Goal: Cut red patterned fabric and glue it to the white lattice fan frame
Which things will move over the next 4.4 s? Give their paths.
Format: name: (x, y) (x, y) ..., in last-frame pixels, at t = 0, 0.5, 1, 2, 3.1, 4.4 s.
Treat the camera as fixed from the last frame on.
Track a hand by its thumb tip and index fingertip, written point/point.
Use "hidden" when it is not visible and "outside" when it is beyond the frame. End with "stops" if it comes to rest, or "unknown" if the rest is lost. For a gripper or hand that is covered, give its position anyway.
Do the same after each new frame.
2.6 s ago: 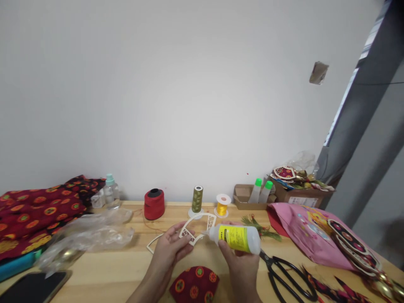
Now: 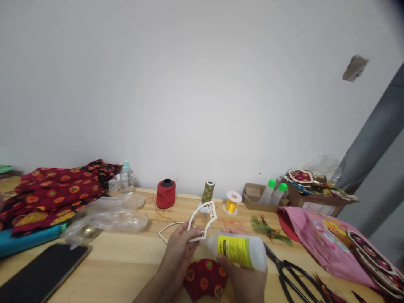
glue bottle with yellow label: (237, 250) (223, 267) (217, 271) (225, 261) (226, 254) (232, 248)
right hand: (219, 252)/(229, 234) (209, 266)/(219, 241) (205, 261)/(207, 246) (207, 260)/(216, 240) (211, 254)/(221, 239) (219, 249)/(229, 234)

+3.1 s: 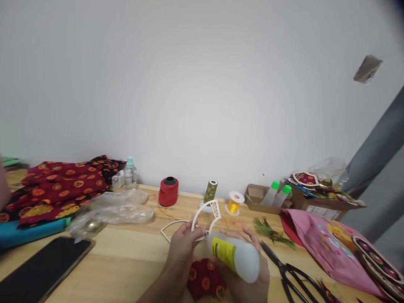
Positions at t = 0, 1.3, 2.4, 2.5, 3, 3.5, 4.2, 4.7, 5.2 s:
glue bottle with yellow label: (230, 255) (236, 249) (237, 251) (237, 248) (238, 243) (239, 240) (243, 236) (244, 234) (252, 231)
right hand: (214, 254)/(225, 239) (222, 249)/(234, 234) (221, 251)/(233, 235) (222, 250)/(232, 235) (225, 241)/(234, 227) (227, 238)/(237, 226) (228, 239)/(238, 226) (231, 236)/(242, 224) (236, 231)/(246, 223)

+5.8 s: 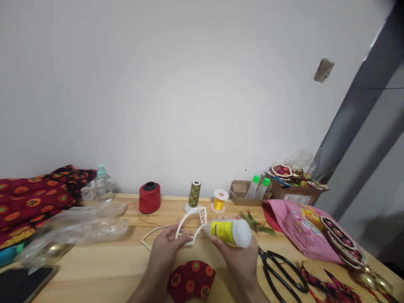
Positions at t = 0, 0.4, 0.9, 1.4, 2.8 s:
glue bottle with yellow label: (230, 229) (229, 229) (221, 236) (251, 222) (239, 225)

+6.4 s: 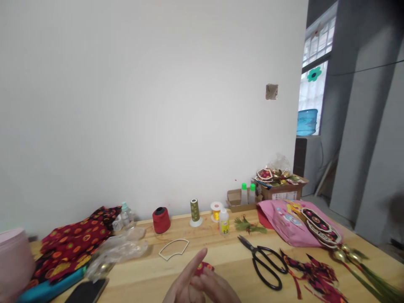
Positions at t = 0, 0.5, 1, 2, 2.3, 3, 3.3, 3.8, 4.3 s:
white lattice fan frame: hidden hidden (191, 287) (191, 294) (207, 274) (197, 275) (196, 276) (195, 275) (188, 274)

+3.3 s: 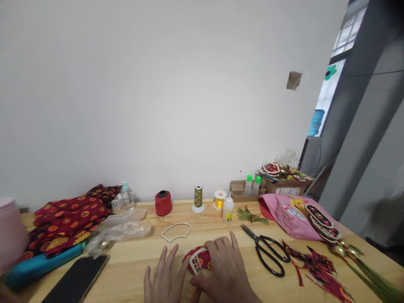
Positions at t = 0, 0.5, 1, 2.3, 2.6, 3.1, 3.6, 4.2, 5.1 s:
white lattice fan frame: (204, 260) (203, 259) (194, 257) (202, 255) stops
right hand: (192, 282)/(204, 256) (191, 278)/(202, 253) (213, 279)/(219, 243) (212, 262)/(215, 241) (212, 262)/(216, 242) (214, 264)/(217, 241) (214, 267)/(217, 242) (215, 266)/(217, 243) (216, 270)/(218, 243)

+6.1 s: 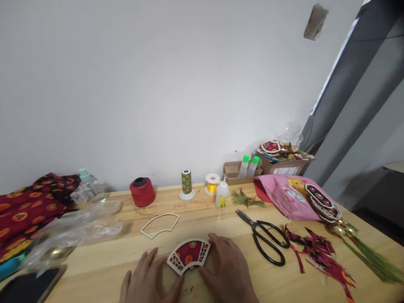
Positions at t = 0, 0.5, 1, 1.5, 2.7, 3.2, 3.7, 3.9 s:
white lattice fan frame: (189, 254) (189, 254) (188, 254) (188, 254) (187, 254) (188, 256) (186, 255) (190, 245)
right hand: (208, 267)/(209, 237) (207, 266)/(208, 237) (206, 266)/(208, 239) (204, 263)/(207, 240) (196, 262)/(199, 244) (201, 255)/(201, 246) (204, 246)/(203, 246) (207, 238)/(206, 237)

